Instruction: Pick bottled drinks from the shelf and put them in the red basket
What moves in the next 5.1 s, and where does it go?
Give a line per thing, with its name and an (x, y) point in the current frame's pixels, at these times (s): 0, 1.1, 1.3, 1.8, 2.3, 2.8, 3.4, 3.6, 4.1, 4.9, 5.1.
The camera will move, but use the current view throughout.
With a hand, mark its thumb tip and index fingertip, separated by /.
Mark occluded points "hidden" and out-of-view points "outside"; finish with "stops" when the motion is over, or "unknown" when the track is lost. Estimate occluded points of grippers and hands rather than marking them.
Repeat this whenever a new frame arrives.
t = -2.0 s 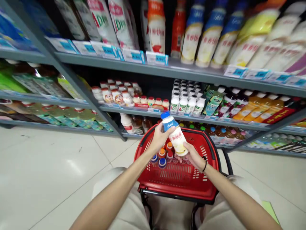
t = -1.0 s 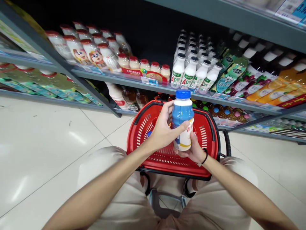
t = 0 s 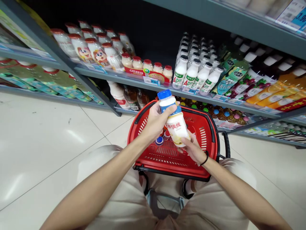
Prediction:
white drink bottle with blue cap: (174, 119) (172, 124) stops
left hand: (179, 105)/(175, 101) (165, 102)/(175, 102) stops
right hand: (181, 138)/(178, 133) (185, 134)/(169, 147) stops

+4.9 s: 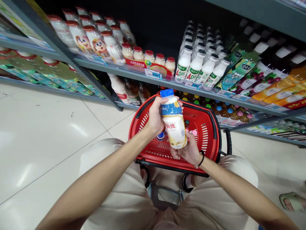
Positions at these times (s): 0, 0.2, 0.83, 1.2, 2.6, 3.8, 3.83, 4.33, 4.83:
left hand: (168, 97)/(177, 97) (168, 97)/(178, 95) (167, 96)/(177, 97) (166, 94)/(175, 97) (164, 89)/(168, 94) (162, 89)/(163, 93) (162, 89)/(162, 93) (159, 88)/(160, 91) (169, 94)/(165, 104)
right hand: (185, 130)/(169, 144) (185, 130)/(170, 144) (186, 130)/(170, 143) (186, 131)/(175, 137) (184, 135)/(182, 125) (181, 138)/(190, 122) (181, 138)/(190, 122) (188, 130)/(183, 124) (184, 134)/(193, 120)

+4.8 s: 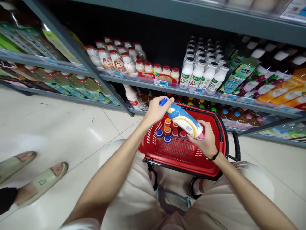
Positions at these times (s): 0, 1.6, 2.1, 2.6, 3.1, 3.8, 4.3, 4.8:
white drink bottle with blue cap: (183, 119) (177, 142) stops
white drink bottle with blue cap: hidden outside outside outside (194, 82) (180, 110) (179, 113) (178, 114)
left hand: (174, 99)/(170, 108) (194, 123)/(191, 124) outside outside (215, 72)/(201, 77) (185, 105)/(183, 99) (179, 100)/(176, 95) (175, 95)/(176, 97)
right hand: (188, 135)/(197, 122) (192, 145)/(193, 141) (188, 142)/(190, 139) unknown

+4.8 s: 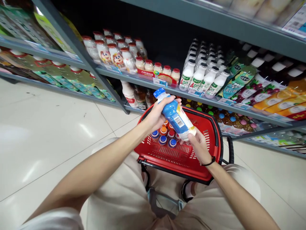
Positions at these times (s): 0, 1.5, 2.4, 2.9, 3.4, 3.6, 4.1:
white drink bottle with blue cap: (176, 116) (175, 119) (173, 120) (174, 120) (172, 123) (173, 122) (178, 123)
left hand: (174, 97)/(175, 98) (165, 96)/(167, 98) (161, 94)/(165, 98) (162, 93)/(168, 96) (160, 95)/(160, 103) (160, 92)/(160, 103) (162, 94)/(162, 100)
right hand: (188, 134)/(185, 128) (188, 135)/(186, 126) (183, 140)/(186, 128) (183, 141)/(188, 127) unknown

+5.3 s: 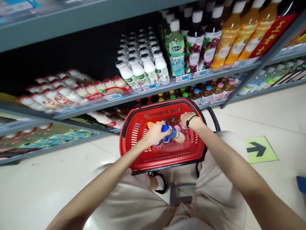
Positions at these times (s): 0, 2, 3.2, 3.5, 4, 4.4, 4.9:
white drink bottle with blue cap: hidden hidden (139, 119) (134, 123) (130, 125) (131, 124) (132, 127)
right hand: (177, 124)/(181, 121) (168, 129)/(170, 126) (149, 122)/(144, 129) (144, 132)/(150, 129) (144, 133)/(143, 132) (143, 134)/(146, 126) (147, 126)/(142, 136)

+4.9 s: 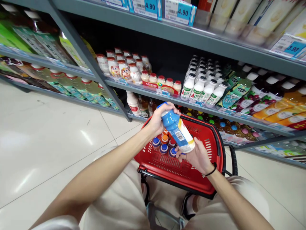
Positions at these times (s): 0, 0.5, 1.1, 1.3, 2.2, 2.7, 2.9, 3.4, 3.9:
left hand: (173, 106)/(172, 109) (173, 104)/(174, 106) (168, 102)/(171, 106) (168, 100)/(171, 106) (165, 102)/(169, 106) (163, 101)/(163, 107) (165, 101)/(164, 107) (164, 101)/(160, 108) (168, 103)/(166, 109)
right hand: (193, 137)/(179, 141) (184, 149)/(192, 134) (189, 143)/(186, 135) (185, 147)/(192, 133) (187, 147)/(193, 134) (191, 139)/(183, 140) (191, 141)/(189, 135) (191, 143)/(191, 133) (191, 147)/(197, 135)

